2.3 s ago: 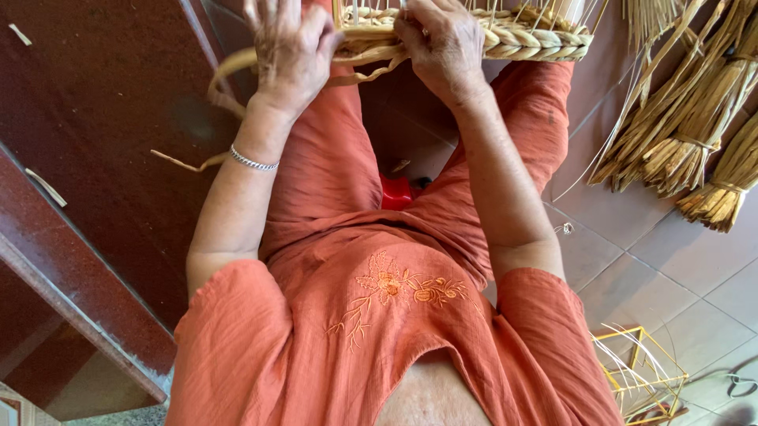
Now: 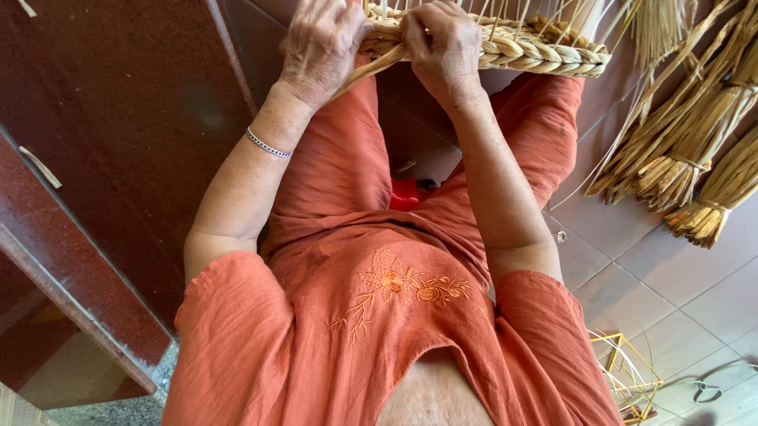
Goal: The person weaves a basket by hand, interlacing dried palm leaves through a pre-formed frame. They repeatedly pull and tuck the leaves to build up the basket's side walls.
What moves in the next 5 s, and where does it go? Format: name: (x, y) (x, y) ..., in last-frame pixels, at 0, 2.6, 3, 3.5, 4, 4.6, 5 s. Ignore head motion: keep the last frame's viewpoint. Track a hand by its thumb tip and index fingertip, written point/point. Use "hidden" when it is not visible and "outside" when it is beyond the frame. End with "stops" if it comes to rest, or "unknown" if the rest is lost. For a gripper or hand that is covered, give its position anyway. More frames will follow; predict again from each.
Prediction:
partly woven basket on a yellow frame: (483, 41) (476, 28) (488, 28) (482, 30) (477, 20) (501, 20) (482, 35)
left hand: (375, 13)/(365, 9) (363, 13)/(351, 0) (375, 37)/(347, 29) (357, 45)/(352, 44) outside outside (334, 21)/(333, 38)
right hand: (408, 14)/(412, 20) (384, 17)/(389, 25) (390, 9)/outside (384, 23)/(374, 7) outside (343, 25)/(348, 14) (331, 32)/(349, 37)

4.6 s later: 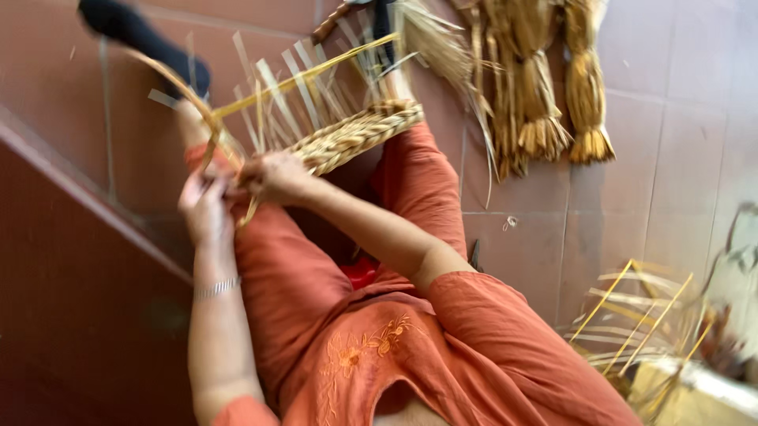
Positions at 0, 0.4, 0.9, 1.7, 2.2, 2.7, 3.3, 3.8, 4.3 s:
partly woven basket on a yellow frame: (326, 118) (325, 133) (318, 131) (283, 162) (345, 202) (360, 201) (380, 198) (380, 190) (355, 192)
left hand: (222, 164)/(217, 154) (220, 184)/(227, 194) (209, 182)/(210, 188) (164, 216)/(179, 193) (256, 248)/(259, 231) (321, 265)/(322, 266) (364, 238)/(352, 237) (393, 229)/(395, 222) (398, 161)/(392, 163)
right hand: (223, 184)/(224, 176) (218, 193)/(234, 188) (220, 192)/(228, 188) (338, 150)/(332, 153) (405, 191)/(400, 186) unknown

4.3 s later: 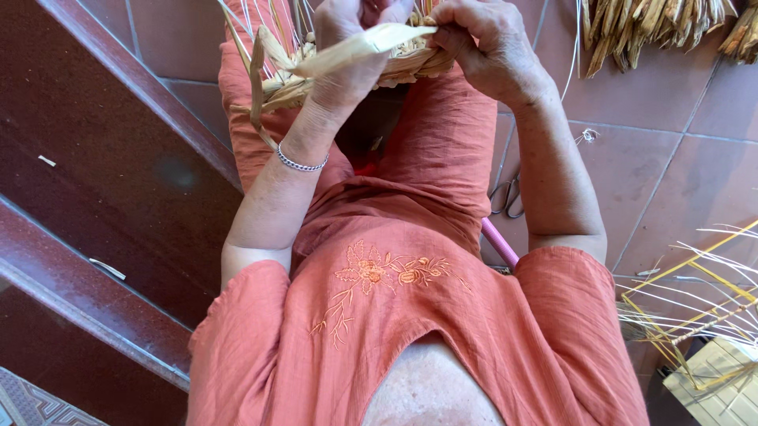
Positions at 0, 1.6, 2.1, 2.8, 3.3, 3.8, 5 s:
partly woven basket on a yellow frame: (343, 47) (338, 55) (332, 44) (398, 42) (401, 42) (408, 49) (364, 42)
dried palm leaf strip: hidden hidden (635, 74) (569, 101) (557, 77) (514, 107) (353, 81)
left hand: (404, 7)/(397, 9) (230, 100)/(238, 90) (232, 91)/(232, 89) (374, 127)/(375, 121) (407, 137)/(412, 129) (475, 184)/(489, 166) (483, 34)/(474, 20)

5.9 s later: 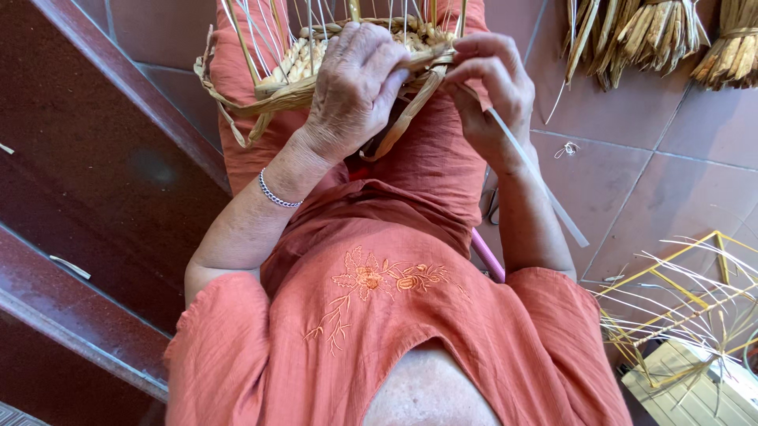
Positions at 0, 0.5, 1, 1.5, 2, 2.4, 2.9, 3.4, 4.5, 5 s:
partly woven basket on a yellow frame: (338, 53) (346, 56) (369, 50) (364, 47) (357, 46) (361, 47) (362, 49) (359, 47) (352, 41) (353, 45)
dried palm leaf strip: (308, 92) (311, 91) (279, 106) (273, 100) (285, 99) (362, 89) (353, 94) (352, 99) hidden hidden
left hand: (407, 72)/(405, 54) (413, 84)/(423, 59) (367, 37)/(377, 31) (410, 18)/(395, 17) (396, 30)/(394, 33) (368, 74)/(353, 40) (337, 93)/(326, 89) (309, 60)/(311, 53) (369, 91)/(379, 84) (332, 73)/(321, 72)
right hand: (444, 78)/(457, 74) (439, 41)/(448, 35) (425, 52)/(416, 35) (419, 42)/(427, 34) (427, 39)/(420, 33) (410, 61)/(409, 61) (412, 40)/(426, 11) (409, 73)/(402, 51) (392, 52)/(393, 48) (391, 38)/(402, 20)

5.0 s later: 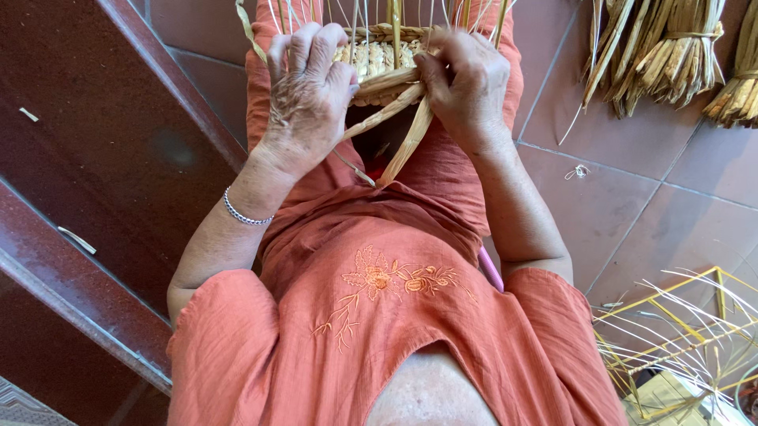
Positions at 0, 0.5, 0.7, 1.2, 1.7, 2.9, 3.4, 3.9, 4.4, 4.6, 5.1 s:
partly woven basket on a yellow frame: (381, 57) (379, 52) (376, 52) (401, 44) (391, 47) (380, 57) (371, 82) (380, 79) (382, 64) (375, 65) (395, 47)
left hand: (357, 81)/(347, 80) (358, 107)/(354, 99) (319, 57)/(317, 49) (391, 44)/(394, 35) (391, 35)/(403, 11) (318, 69)/(322, 78) unknown
right hand: (418, 54)/(431, 38) (417, 74)/(407, 57) (398, 76)/(401, 56) (426, 32)/(434, 7) (405, 55)/(402, 52) (406, 64)/(398, 54) (432, 68)/(428, 66) (430, 68)/(428, 62) (401, 84)/(386, 55) (388, 69)/(390, 53) (396, 53)/(399, 46)

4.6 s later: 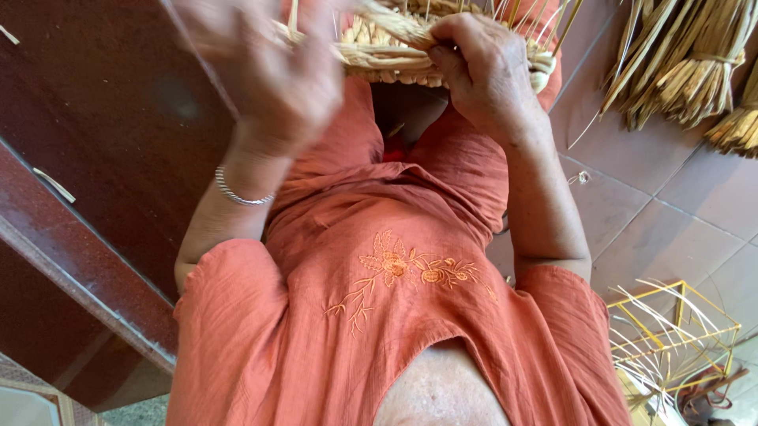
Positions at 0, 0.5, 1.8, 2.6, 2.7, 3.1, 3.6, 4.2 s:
partly woven basket on a yellow frame: (420, 45) (441, 28) (452, 36) (456, 29) (455, 24) (460, 28) (458, 30) (468, 30)
left hand: (341, 47)/(339, 44) outside (376, 107)/(364, 109) (406, 14)/(406, 10) outside (313, 26)/(371, 40) (371, 55)/(348, 38) (351, 99)/(339, 86)
right hand: (433, 51)/(439, 34) (445, 35)/(450, 28) (429, 31)/(420, 22) (435, 37)/(443, 27) (435, 28)/(443, 21) (420, 25)/(428, 23) (419, 27)/(428, 26) (410, 20)/(400, 5)

